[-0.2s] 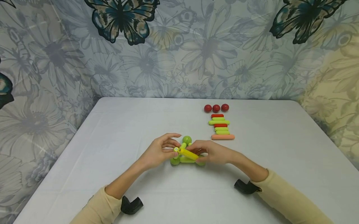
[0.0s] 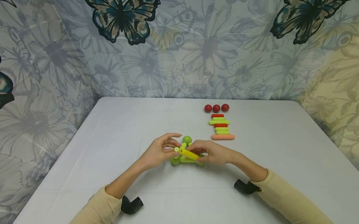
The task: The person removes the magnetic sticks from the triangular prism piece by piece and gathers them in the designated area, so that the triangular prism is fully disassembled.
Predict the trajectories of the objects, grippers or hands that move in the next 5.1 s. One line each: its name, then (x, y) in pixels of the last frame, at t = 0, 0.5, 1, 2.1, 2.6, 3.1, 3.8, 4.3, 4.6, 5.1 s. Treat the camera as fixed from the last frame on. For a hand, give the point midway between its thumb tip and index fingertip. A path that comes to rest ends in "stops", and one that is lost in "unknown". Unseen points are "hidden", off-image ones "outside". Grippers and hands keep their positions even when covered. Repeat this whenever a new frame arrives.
long yellow magnetic stick: (190, 154) (193, 150) (204, 143) (224, 146) (226, 141) stops
right hand: (196, 158) (196, 153) (208, 143) (234, 143) (237, 141) (240, 141) (240, 140) (242, 138) (228, 134) (197, 147)

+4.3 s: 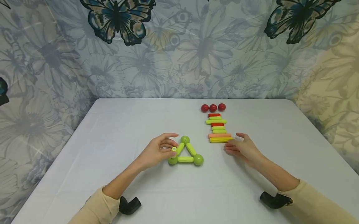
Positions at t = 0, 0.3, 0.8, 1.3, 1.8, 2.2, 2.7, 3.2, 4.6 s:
short lime magnetic stick: (173, 152) (174, 153) (174, 153) (173, 153) (177, 150) (176, 151) (174, 151) (187, 146) (222, 145)
left hand: (181, 145) (182, 146) (183, 151) (181, 152) stops
right hand: (238, 137) (225, 133) (194, 146) (177, 155) (180, 150) (179, 150) (178, 148) (192, 144) (232, 143)

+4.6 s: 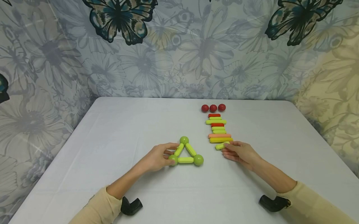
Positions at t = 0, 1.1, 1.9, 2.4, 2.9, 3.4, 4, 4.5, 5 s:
green magnetic ball: (199, 160) (199, 160) (199, 160) (199, 160) (198, 158) (197, 157) (198, 158) (198, 154) (203, 143)
right hand: (232, 144) (234, 144) (220, 147) (203, 154) (200, 155) (199, 155) (199, 155) (199, 151) (206, 140)

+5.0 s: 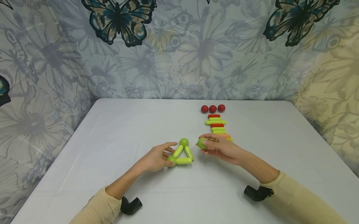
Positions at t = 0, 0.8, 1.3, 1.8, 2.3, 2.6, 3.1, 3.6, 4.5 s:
green magnetic ball: (202, 143) (218, 124) (227, 115) (233, 112) (230, 110) stops
right hand: (206, 141) (226, 121) (235, 113) (240, 110) (240, 108) (238, 108) (240, 106) (241, 106) (240, 99)

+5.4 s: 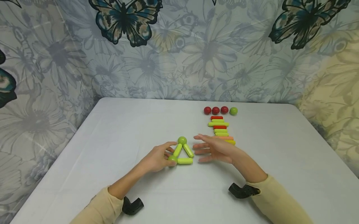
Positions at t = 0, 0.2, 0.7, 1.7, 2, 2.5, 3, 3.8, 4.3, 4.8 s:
short lime magnetic stick: (188, 151) (188, 151) (188, 151) (188, 151) (189, 152) (190, 152) (189, 152) (192, 152) (194, 149) (199, 146)
right hand: (201, 137) (199, 140) (197, 143) (192, 149) (192, 150) (193, 151) (193, 152) (195, 152) (196, 148) (202, 143)

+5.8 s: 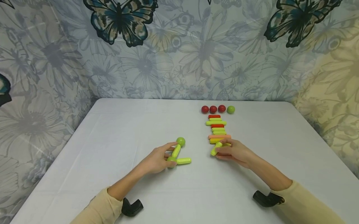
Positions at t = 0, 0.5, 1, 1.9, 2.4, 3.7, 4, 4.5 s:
right hand: (222, 147) (229, 150) (234, 151) (233, 151) (219, 153) (185, 161) (183, 161) (187, 157)

